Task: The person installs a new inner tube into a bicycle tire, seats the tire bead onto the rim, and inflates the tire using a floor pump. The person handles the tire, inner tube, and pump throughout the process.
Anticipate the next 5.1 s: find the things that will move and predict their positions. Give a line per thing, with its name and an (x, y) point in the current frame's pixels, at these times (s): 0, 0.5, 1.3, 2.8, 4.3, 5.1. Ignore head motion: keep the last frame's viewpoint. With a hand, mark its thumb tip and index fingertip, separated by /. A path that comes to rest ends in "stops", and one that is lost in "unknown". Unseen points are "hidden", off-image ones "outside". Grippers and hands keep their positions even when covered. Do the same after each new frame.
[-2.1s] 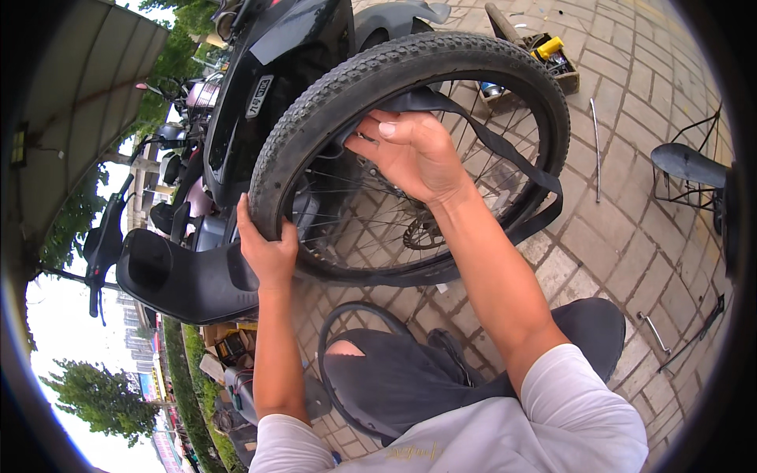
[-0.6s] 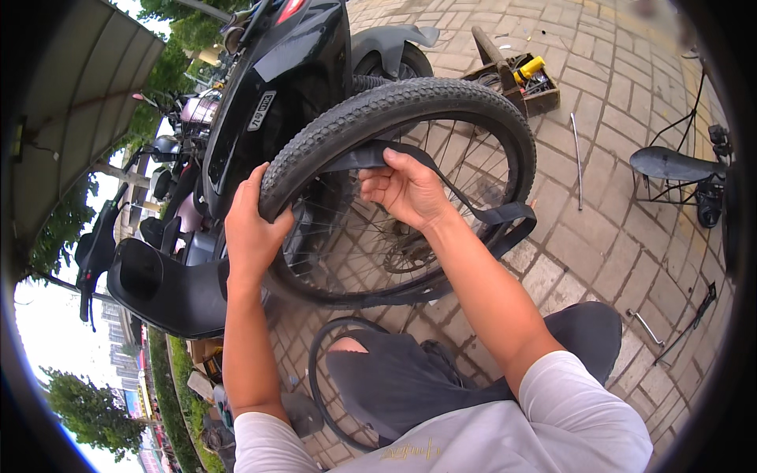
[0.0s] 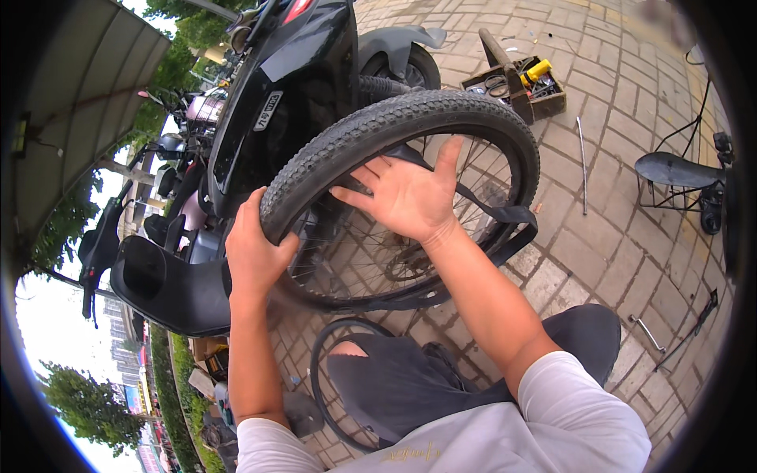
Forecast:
bicycle wheel with knobby black tire: (400, 201) (391, 205) (409, 154) (423, 168) (422, 182) (413, 188)
flat black inner tube: (465, 193) (419, 145) (428, 105) (432, 115) (438, 158) (478, 198)
left hand: (284, 228)/(264, 187) (294, 217)/(280, 178) (289, 240)/(259, 217) (315, 199)/(289, 163) (360, 204)/(318, 122) (331, 182)/(307, 139)
right hand: (450, 132)/(361, 136) (446, 135)/(396, 146) (393, 109)/(372, 100) (460, 108)/(449, 108) (344, 183)/(315, 174) (458, 119)/(378, 118)

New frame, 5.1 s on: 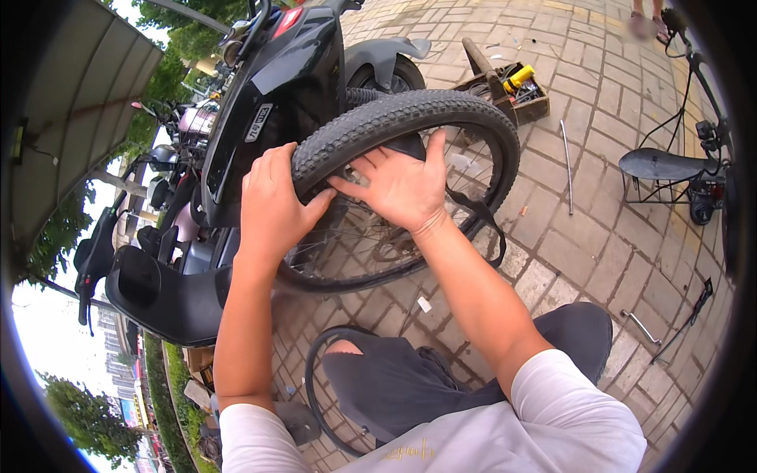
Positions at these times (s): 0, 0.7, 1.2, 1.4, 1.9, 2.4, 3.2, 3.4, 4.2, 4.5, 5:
bicycle wheel with knobby black tire: (396, 192) (379, 186) (401, 181) (404, 183) (368, 211) (351, 228) (364, 201) (381, 195) (408, 170) (404, 173) (404, 178)
flat black inner tube: (459, 199) (395, 120) (400, 153) (406, 153) (469, 216) (528, 204) (479, 175) (482, 171) (437, 155) (451, 185) (477, 128)
left hand: (318, 188)/(295, 147) (277, 193)/(260, 166) (315, 208)/(280, 160) (325, 194)/(298, 157) (340, 204)/(307, 156) (331, 203)/(302, 165) (312, 183)/(301, 141) (300, 191)/(288, 149) (333, 204)/(301, 160) (320, 208)/(297, 168) (329, 229)/(300, 169)
right hand: (439, 124)/(361, 125) (417, 106)/(405, 99) (350, 154)/(344, 152) (337, 163)/(335, 164) (416, 120)/(337, 152) (433, 115)/(414, 110) (441, 123)/(411, 131) (429, 117)/(404, 127) (353, 147)/(316, 164) (366, 154)/(319, 185) (423, 111)/(386, 116)

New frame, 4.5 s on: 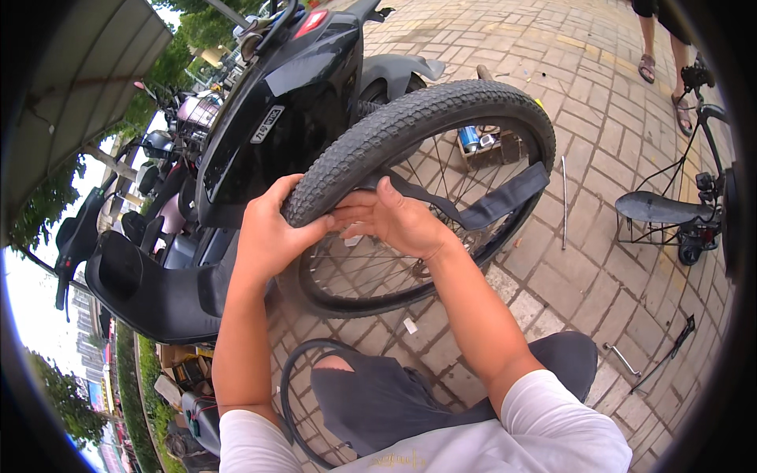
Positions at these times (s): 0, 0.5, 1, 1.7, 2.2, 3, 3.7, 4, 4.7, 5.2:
bicycle wheel with knobby black tire: (420, 199) (420, 205) (408, 211) (404, 217) (403, 215) (407, 220) (398, 211) (416, 194) (420, 198) (421, 199)
flat black inner tube: (467, 218) (496, 163) (464, 175) (480, 174) (466, 162) (479, 171) (440, 140) (443, 132) (463, 141) (460, 141)
left hand: (329, 225)/(309, 180) (338, 249)/(314, 182) (345, 214)/(321, 153) (329, 242)/(304, 178) (333, 206)/(310, 158) (330, 232)/(313, 175) (314, 177)/(305, 130) (304, 230)/(276, 192) (350, 200)/(341, 155) (343, 203)/(320, 154)
right hand: (387, 176)/(331, 201) (446, 138)/(408, 138) (402, 161)/(363, 173) (444, 144)/(408, 134) (434, 157)/(410, 161) (421, 152)/(394, 148) (461, 133)/(436, 130) (419, 143)/(387, 143) (402, 150)/(383, 152) (445, 145)/(407, 144)

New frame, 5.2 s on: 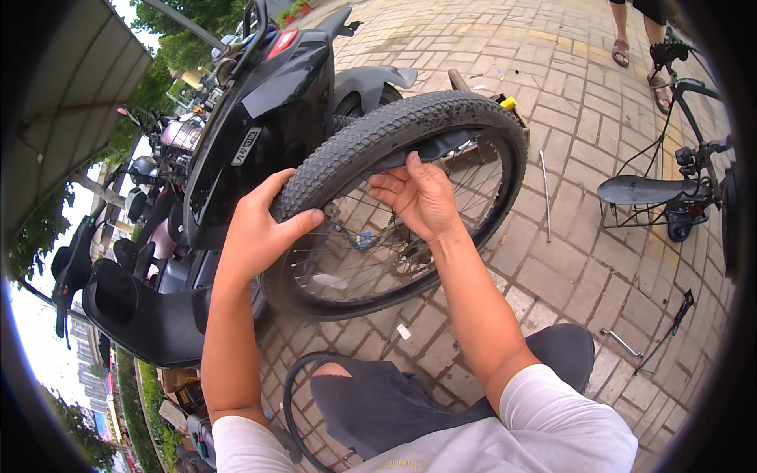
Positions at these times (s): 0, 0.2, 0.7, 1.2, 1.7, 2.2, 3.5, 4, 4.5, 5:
bicycle wheel with knobby black tire: (395, 207) (394, 208) (386, 217) (378, 217) (371, 230) (365, 225) (342, 227) (343, 223) stops
flat black inner tube: (428, 148) (411, 153) hidden hidden hidden hidden hidden hidden hidden hidden
left hand: (320, 217)/(296, 172) (317, 225)/(292, 173) (290, 266)/(269, 212) (280, 241)/(257, 195) (309, 203)/(293, 170) (266, 248)/(256, 215) (303, 182)/(294, 161) (282, 215)/(270, 181) (273, 235)/(267, 200) (254, 260)/(255, 223)
right hand: (414, 152)/(377, 155) (427, 146)/(408, 148) (429, 148)/(373, 145) (456, 135)/(413, 129) (451, 146)/(418, 149) (422, 155)/(429, 113) (343, 164)/(352, 139) (359, 161)/(361, 133) (385, 173)/(363, 135) (422, 162)/(419, 140)

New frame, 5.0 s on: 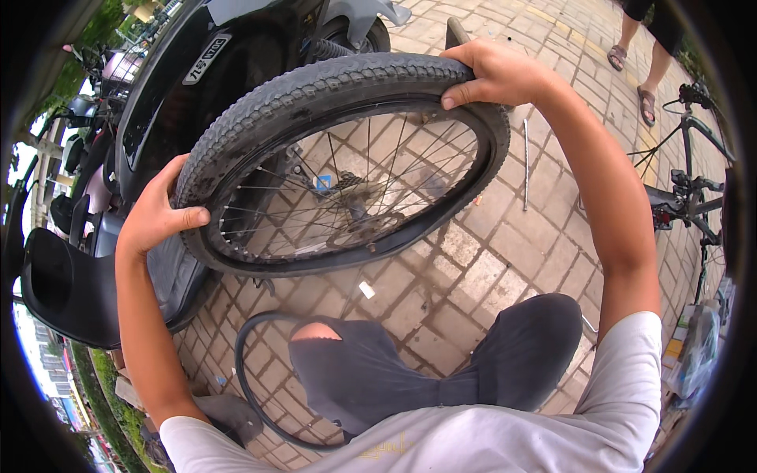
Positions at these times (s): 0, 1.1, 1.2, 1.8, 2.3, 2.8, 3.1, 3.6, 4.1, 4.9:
bicycle wheel with knobby black tire: (343, 168) (340, 174) (341, 176) (337, 178) (335, 179) (325, 181) (331, 189) (320, 183) (322, 176) (302, 176)
left hand: (208, 220)/(207, 165) (214, 222)/(204, 153) (252, 194)/(241, 103) (297, 137)/(297, 74) (292, 104)/(283, 77) (337, 126)/(342, 113) (337, 143)/(342, 127) (329, 144)/(337, 128) (351, 137)/(358, 121) (325, 139)/(331, 126)
right hand: (448, 106)/(442, 80) (479, 133)/(462, 111) (479, 137)/(460, 112) (346, 103)/(343, 71) (348, 100)/(349, 74) (346, 103)/(330, 73) (349, 128)/(326, 90) (333, 130)/(313, 95) (360, 121)/(337, 77) (337, 109)/(314, 73)

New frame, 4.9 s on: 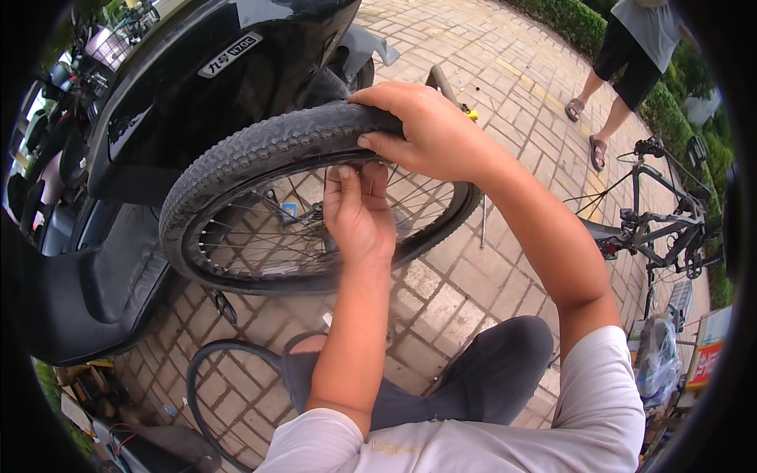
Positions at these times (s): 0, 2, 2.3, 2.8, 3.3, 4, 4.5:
bicycle wheel with knobby black tire: (319, 201) (362, 196) (393, 209) (378, 228) (399, 198) (392, 225) (404, 180)
left hand: (343, 168)/(349, 156) (213, 227)/(223, 210) (210, 209)/(201, 178) (317, 196)/(304, 147) (260, 217)/(242, 178) (364, 219)/(336, 160) (249, 191)/(228, 147)
right hand: (372, 142)/(357, 102) (429, 153)/(404, 96) (425, 162)/(399, 103) (477, 208)/(501, 152) (476, 142)/(463, 84) (473, 200)/(465, 92) (498, 123)/(505, 83)

